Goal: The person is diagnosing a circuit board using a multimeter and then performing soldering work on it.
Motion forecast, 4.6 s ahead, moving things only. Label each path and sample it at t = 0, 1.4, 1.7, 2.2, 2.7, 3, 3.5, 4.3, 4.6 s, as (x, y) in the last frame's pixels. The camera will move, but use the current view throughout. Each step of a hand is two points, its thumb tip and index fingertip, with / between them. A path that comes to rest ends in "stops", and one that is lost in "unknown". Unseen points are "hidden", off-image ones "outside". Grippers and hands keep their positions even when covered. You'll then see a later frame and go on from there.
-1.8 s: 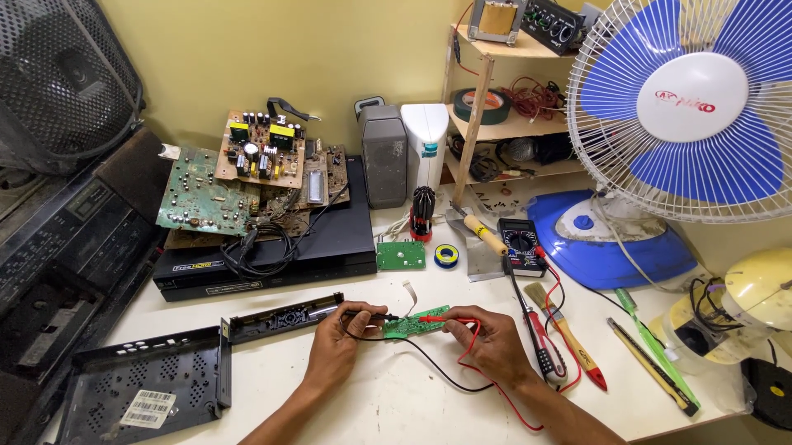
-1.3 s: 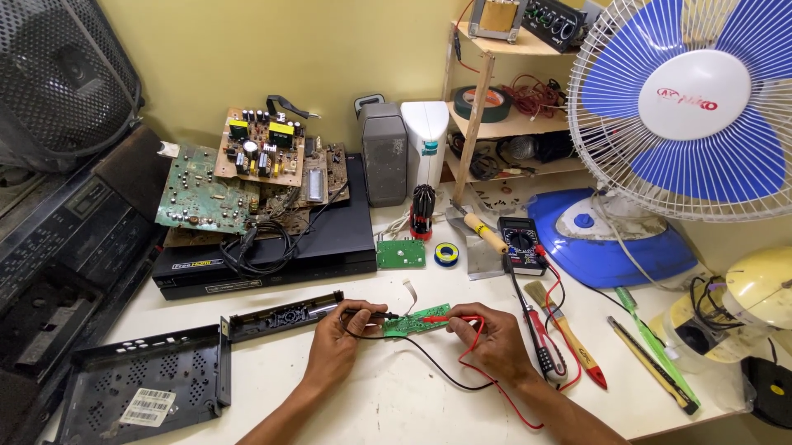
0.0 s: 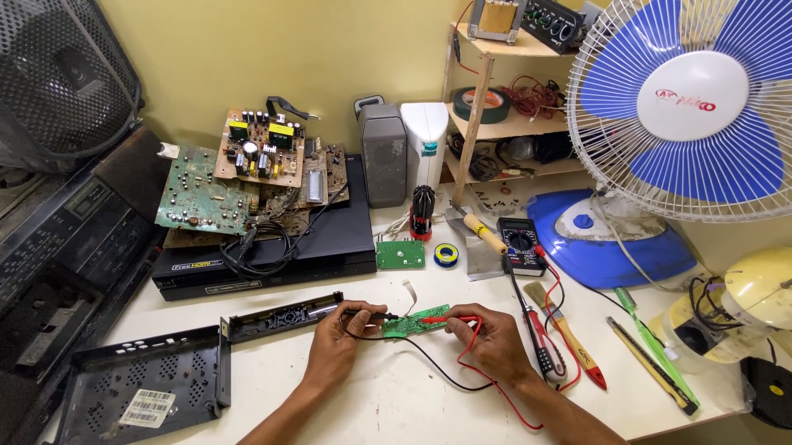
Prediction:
right hand: (448, 323)/(443, 316) (449, 322)/(444, 315) (448, 322)/(443, 316) (448, 322)/(443, 316) (448, 323)/(443, 314) (448, 323)/(443, 315) (447, 323)/(443, 317) (464, 320)/(456, 320) (464, 325)/(457, 326)

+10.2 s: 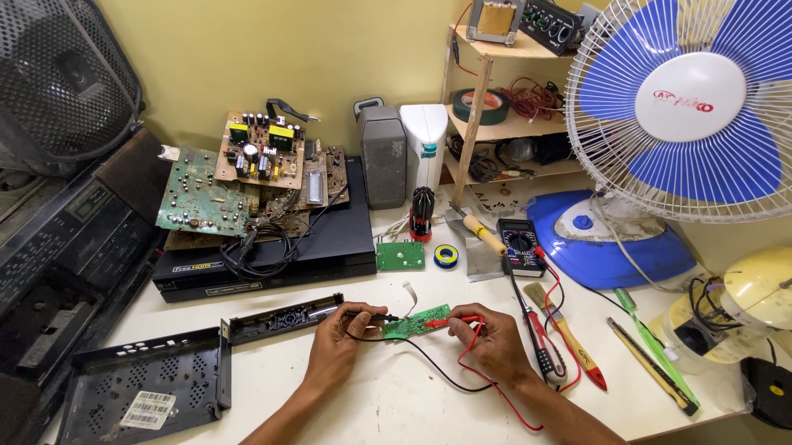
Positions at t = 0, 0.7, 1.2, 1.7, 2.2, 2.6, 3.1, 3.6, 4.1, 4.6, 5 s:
red multimeter probe: (450, 321) (450, 321) (450, 320) (450, 321) (455, 319) (459, 319) (461, 321) (462, 324) (461, 330) (465, 324) (470, 309)
black multimeter probe: (374, 316) (374, 316) (374, 316) (373, 316) (372, 316) (370, 319) (370, 328) (368, 332) (370, 337) (360, 331) (359, 320)
left hand: (369, 313)/(379, 311) (368, 314)/(378, 311) (368, 314)/(378, 311) (368, 315)/(378, 311) (366, 314)/(376, 311) (362, 316)/(373, 314) (363, 321)/(375, 321) (363, 324)/(373, 328) (362, 328)/(374, 334) (354, 327)/(366, 327) (360, 331)/(367, 325)
right hand: (450, 322)/(446, 319) (450, 323)/(446, 317) (450, 323)/(446, 319) (451, 323)/(445, 319) (458, 320)/(452, 317) (463, 319)/(457, 319) (465, 320)/(459, 321) (466, 323)/(460, 325) (465, 327)/(458, 329) (469, 324)/(463, 324) (476, 312)/(469, 307)

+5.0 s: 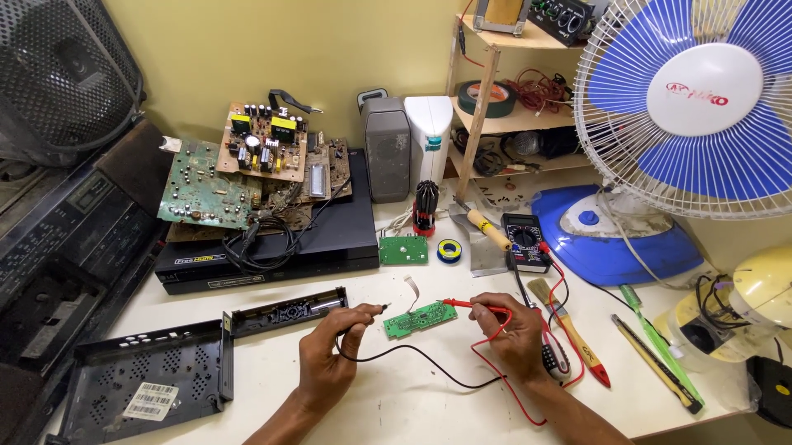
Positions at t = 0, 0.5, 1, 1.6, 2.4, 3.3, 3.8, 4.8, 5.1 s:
red multimeter probe: (473, 305) (472, 304) (468, 309) (464, 313) (470, 307) (449, 341) (497, 339) (605, 275) (595, 276)
black multimeter probe: (361, 315) (362, 323) (367, 328) (368, 330) (390, 332) (429, 349) (485, 342) (593, 276) (585, 279)
left hand: (362, 326)/(369, 320) (354, 328)/(369, 318) (365, 339)/(378, 330) (367, 335)/(382, 325) (401, 361)/(401, 339) (439, 422)/(447, 387) outside/(464, 418) (456, 429)/(463, 411) (454, 426)/(465, 415)
right hand: (479, 308)/(472, 303) (476, 309)/(470, 302) (467, 314)/(463, 305) (463, 317)/(457, 309) (473, 322)/(470, 309) (436, 395)/(442, 359) (504, 381)/(509, 355) (603, 283)/(590, 281) (596, 287)/(584, 278)

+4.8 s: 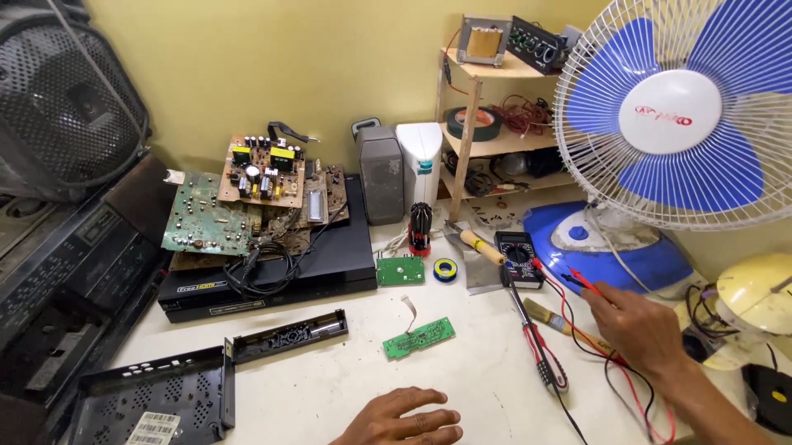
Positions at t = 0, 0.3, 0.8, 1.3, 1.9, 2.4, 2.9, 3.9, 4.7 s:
black multimeter probe: (584, 292) (577, 294) (577, 295) (587, 310) stops
wooden-handled soldering iron: (475, 241) (475, 241) (475, 241) (475, 241) (475, 241) (478, 243) (489, 240) (417, 342) (434, 369)
left hand: outside/(461, 429) (454, 444)/(464, 434) (451, 444)/(460, 435) (450, 444)/(459, 436) (446, 441)/(460, 433) (445, 430)/(445, 407) (432, 399)/(439, 385) (421, 371)/(437, 375) (425, 396)/(436, 402)
right hand: (596, 299)/(584, 297) (590, 303)/(579, 295) (588, 313)/(574, 281) (598, 328)/(599, 260) (526, 263)/(528, 260) (481, 257)/(494, 244) (498, 258)/(506, 251) unknown

